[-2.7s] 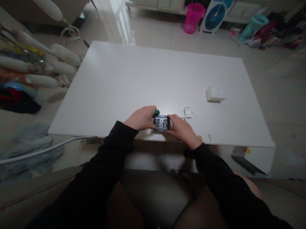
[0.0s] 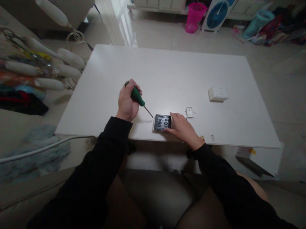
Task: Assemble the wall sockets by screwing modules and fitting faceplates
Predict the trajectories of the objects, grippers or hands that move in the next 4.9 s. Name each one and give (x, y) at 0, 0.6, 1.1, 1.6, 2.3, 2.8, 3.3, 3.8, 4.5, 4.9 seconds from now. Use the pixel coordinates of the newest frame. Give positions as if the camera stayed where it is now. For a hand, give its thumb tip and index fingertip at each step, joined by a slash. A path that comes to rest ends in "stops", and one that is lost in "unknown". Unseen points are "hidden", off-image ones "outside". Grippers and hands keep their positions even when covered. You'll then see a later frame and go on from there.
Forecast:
green-handled screwdriver: (140, 101) (143, 101) (143, 101) (145, 97) (145, 95) stops
small screw: (153, 117) (164, 120) (165, 120) (165, 118) (161, 120) (157, 119) (160, 120) (161, 120) (160, 121) (156, 119)
left hand: (130, 75)/(136, 88) (130, 73)/(140, 88) (131, 72)/(139, 87) (134, 77)/(142, 84) (140, 83)/(140, 79) (146, 88)/(146, 81) (143, 85)/(144, 81) stops
right hand: (165, 129)/(168, 116) (163, 123)/(162, 120) (164, 121)/(163, 123) (165, 120)/(164, 122) (161, 126)/(163, 120) (161, 127)/(161, 117) (161, 123)/(159, 122) (161, 122)/(161, 124) (159, 123)/(160, 123) (159, 130)/(162, 118)

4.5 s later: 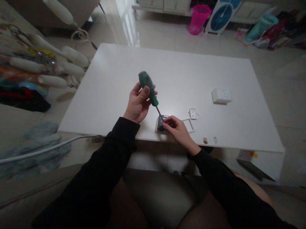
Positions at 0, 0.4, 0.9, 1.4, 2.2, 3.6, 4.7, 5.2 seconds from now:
green-handled screwdriver: (152, 96) (153, 96) (157, 100) (159, 101) (160, 103) (165, 106) (164, 108) (162, 108)
left hand: (149, 83)/(149, 79) (151, 85)/(150, 80) (161, 95)/(157, 85) (163, 100)/(160, 89) (165, 102)/(162, 92) (167, 94)/(175, 99) (170, 98)/(170, 108) (166, 98)/(167, 104)
right hand: (162, 124)/(163, 123) (162, 130)/(165, 119) (166, 132)/(165, 117) (165, 131)/(165, 118) (165, 131)/(165, 118) stops

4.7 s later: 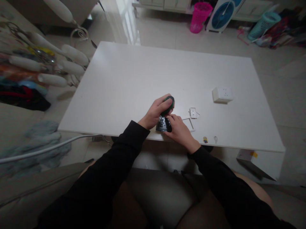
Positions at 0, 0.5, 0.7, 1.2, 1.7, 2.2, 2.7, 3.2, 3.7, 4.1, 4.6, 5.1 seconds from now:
left hand: (174, 98)/(172, 108) (169, 98)/(169, 104) (167, 93)/(169, 107) (171, 93)/(169, 107) (169, 91)/(168, 104) (160, 85)/(170, 103) (164, 85)/(170, 104) (166, 89)/(168, 110) (166, 89)/(167, 106) (161, 84)/(168, 105) (159, 84)/(168, 106) (165, 88)/(166, 107)

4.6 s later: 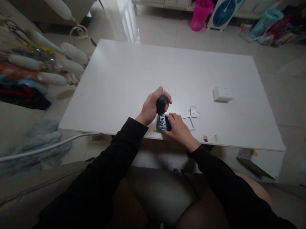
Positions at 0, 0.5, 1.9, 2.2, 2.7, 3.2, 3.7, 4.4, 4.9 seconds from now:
left hand: (159, 82)/(168, 104) (165, 85)/(166, 106) (159, 82)/(168, 101) (159, 82)/(166, 105) (164, 86)/(166, 106) (168, 88)/(163, 100) (161, 82)/(167, 96) (161, 81)/(170, 97) (172, 93)/(168, 105)

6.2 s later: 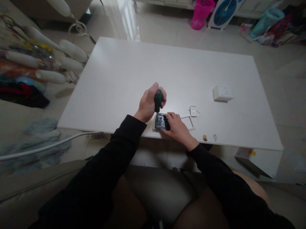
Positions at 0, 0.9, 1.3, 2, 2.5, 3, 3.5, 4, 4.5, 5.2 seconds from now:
green-handled screwdriver: (158, 103) (149, 93) (143, 105) (146, 107) (146, 108) (141, 112) stops
white rocker plate: (193, 111) (193, 111) (193, 111) (193, 109) (193, 109) (186, 104) (173, 115) (174, 120) (168, 122) (167, 122)
left hand: (160, 78)/(166, 100) (150, 97)/(148, 94) (144, 108)/(142, 108) (144, 111)/(142, 108) (144, 112)/(143, 106) (166, 107)/(167, 104) (172, 111)/(171, 107) (169, 123)/(169, 111) (158, 130)/(162, 118) (158, 131)/(162, 118)
right hand: (164, 129)/(162, 116) (167, 124)/(169, 113) (191, 118)/(191, 114) (190, 119)/(187, 114) (192, 115)/(192, 112) (186, 109)/(188, 108) (172, 122)/(173, 111) (170, 127)/(170, 117) (166, 128)/(165, 119) (165, 129)/(164, 118)

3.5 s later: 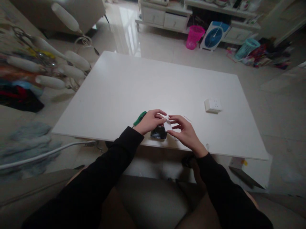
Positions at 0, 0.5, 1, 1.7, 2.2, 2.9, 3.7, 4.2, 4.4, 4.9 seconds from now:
white rocker plate: (167, 125) (168, 129) (163, 130) (162, 130) (162, 130) (161, 130) (161, 131) (161, 131) (161, 131) (164, 131)
left hand: (167, 120)/(167, 117) (164, 131)/(164, 120) (154, 138)/(158, 127) stops
right hand: (167, 131)/(168, 121) (165, 136)/(165, 125) (162, 136)/(160, 127) (161, 137)/(160, 126) (161, 136)/(161, 127) (162, 135)/(161, 125) (163, 136)/(161, 123) (163, 136)/(161, 124) (163, 136)/(161, 124) (175, 122)/(174, 119)

